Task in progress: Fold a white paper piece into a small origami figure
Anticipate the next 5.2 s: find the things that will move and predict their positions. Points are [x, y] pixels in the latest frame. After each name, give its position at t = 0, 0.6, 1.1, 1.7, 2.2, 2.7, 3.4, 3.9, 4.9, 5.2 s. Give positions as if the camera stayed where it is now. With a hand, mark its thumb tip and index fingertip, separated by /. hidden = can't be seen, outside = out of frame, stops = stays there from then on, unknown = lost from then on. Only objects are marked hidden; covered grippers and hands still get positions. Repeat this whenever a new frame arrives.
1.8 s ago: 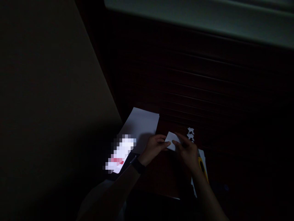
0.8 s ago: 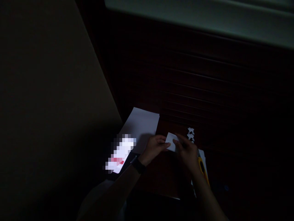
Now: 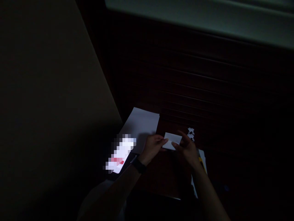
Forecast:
small folded white paper: [172, 141] [172, 142] [172, 144] [172, 147] [172, 147] [172, 146] [171, 145] [171, 145] [170, 144] [169, 143]
right hand: [175, 143]/[179, 131] [175, 143]/[174, 140] [176, 144]/[174, 142] [175, 146]/[174, 142] stops

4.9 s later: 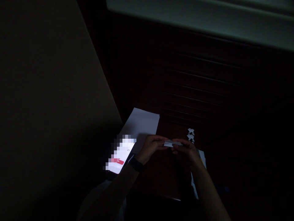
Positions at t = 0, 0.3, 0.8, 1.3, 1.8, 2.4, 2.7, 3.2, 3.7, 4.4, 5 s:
small folded white paper: [170, 144] [170, 144] [172, 142] [173, 142] [172, 141] [173, 143] [172, 144] [173, 146] [173, 145] [173, 144] [172, 136]
left hand: [167, 142]/[168, 140] [167, 141]/[169, 140] [170, 141]/[169, 134] [168, 140]/[168, 134] [166, 139]/[168, 136] [170, 142]/[169, 141] [168, 142]/[168, 144] [169, 145]/[168, 147] [169, 146]/[168, 149] [170, 146]/[168, 150] [169, 140]/[170, 144]

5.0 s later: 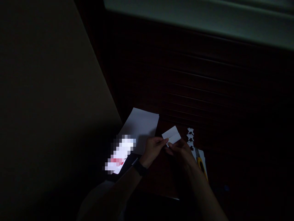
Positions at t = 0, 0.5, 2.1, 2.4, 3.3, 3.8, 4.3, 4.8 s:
small folded white paper: [171, 136] [171, 135] [174, 138] [172, 138] [171, 139] [169, 140] [168, 139] [170, 148]
left hand: [168, 140]/[169, 144] [168, 140]/[170, 144] [171, 143]/[171, 143] [172, 149]/[171, 147] [171, 150]/[171, 148] [169, 147]/[168, 145] [168, 146]/[168, 143] [167, 143]/[164, 151]
right hand: [171, 145]/[173, 140] [170, 145]/[173, 139] [174, 144]/[175, 147] [173, 145]/[173, 147] [177, 143]/[180, 145] [175, 147]/[175, 150] [181, 144]/[181, 141] [176, 144]/[176, 141]

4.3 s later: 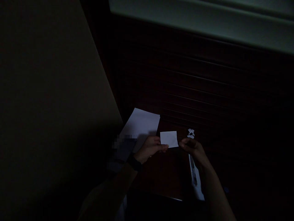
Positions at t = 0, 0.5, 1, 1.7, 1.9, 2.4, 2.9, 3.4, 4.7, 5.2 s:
small folded white paper: [169, 139] [171, 148] [171, 146] [170, 146] [170, 149] [171, 160] [173, 166] [171, 168] [169, 178] [171, 172]
left hand: [169, 146]/[169, 144] [168, 143]/[165, 151] [168, 142]/[165, 149] [167, 144]/[165, 150] [167, 146]/[166, 152] [168, 155]/[165, 160] [168, 161]/[171, 160] [172, 163]/[173, 159] [170, 182]/[170, 175] [175, 179]/[172, 177]
right hand: [182, 145]/[182, 142] [177, 144]/[176, 142] [174, 146]/[175, 139] [176, 145]/[175, 140] [175, 148]/[176, 141] [169, 173]/[175, 155] [176, 172]/[173, 169] [178, 169]/[177, 162] [174, 174]/[172, 171] [177, 170]/[176, 170]

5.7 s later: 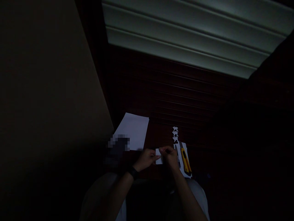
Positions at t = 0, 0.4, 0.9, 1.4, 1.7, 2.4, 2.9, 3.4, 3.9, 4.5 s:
small folded white paper: [159, 157] [159, 154] [158, 154] [153, 151] [153, 152] [157, 153] [154, 150] stops
left hand: [160, 157]/[157, 161] [158, 154]/[158, 152] [159, 152]/[161, 152] [151, 145]/[153, 144] [152, 145]/[155, 145] [155, 149]/[156, 147] [153, 146]/[154, 146] [151, 144]/[152, 142] [151, 144]/[152, 142] [148, 143]/[149, 142]
right hand: [162, 150]/[161, 151] [165, 147]/[163, 148] [162, 148]/[161, 146] [161, 150]/[161, 144] [160, 152]/[159, 145] [164, 147]/[163, 151] [157, 153]/[158, 148] [159, 152]/[160, 147] [160, 150]/[159, 150] [164, 151]/[165, 147]

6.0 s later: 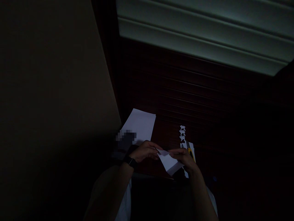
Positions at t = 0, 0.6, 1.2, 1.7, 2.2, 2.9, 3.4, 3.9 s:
small folded white paper: [170, 163] [166, 158] [167, 152] [167, 150] [165, 152] [163, 155] [164, 145] [162, 135]
left hand: [159, 152]/[162, 150] [159, 145]/[160, 145] [160, 141]/[162, 140] [163, 149]/[162, 151] [163, 149]/[162, 149] [162, 151]/[161, 153] [163, 140]/[163, 140] [161, 129]/[162, 129]
right hand: [172, 155]/[169, 152] [171, 156]/[167, 153] [171, 148]/[169, 146] [174, 146]/[171, 145] [173, 147]/[171, 147] [172, 152]/[169, 149] [175, 143]/[170, 142] [172, 134]/[168, 129]

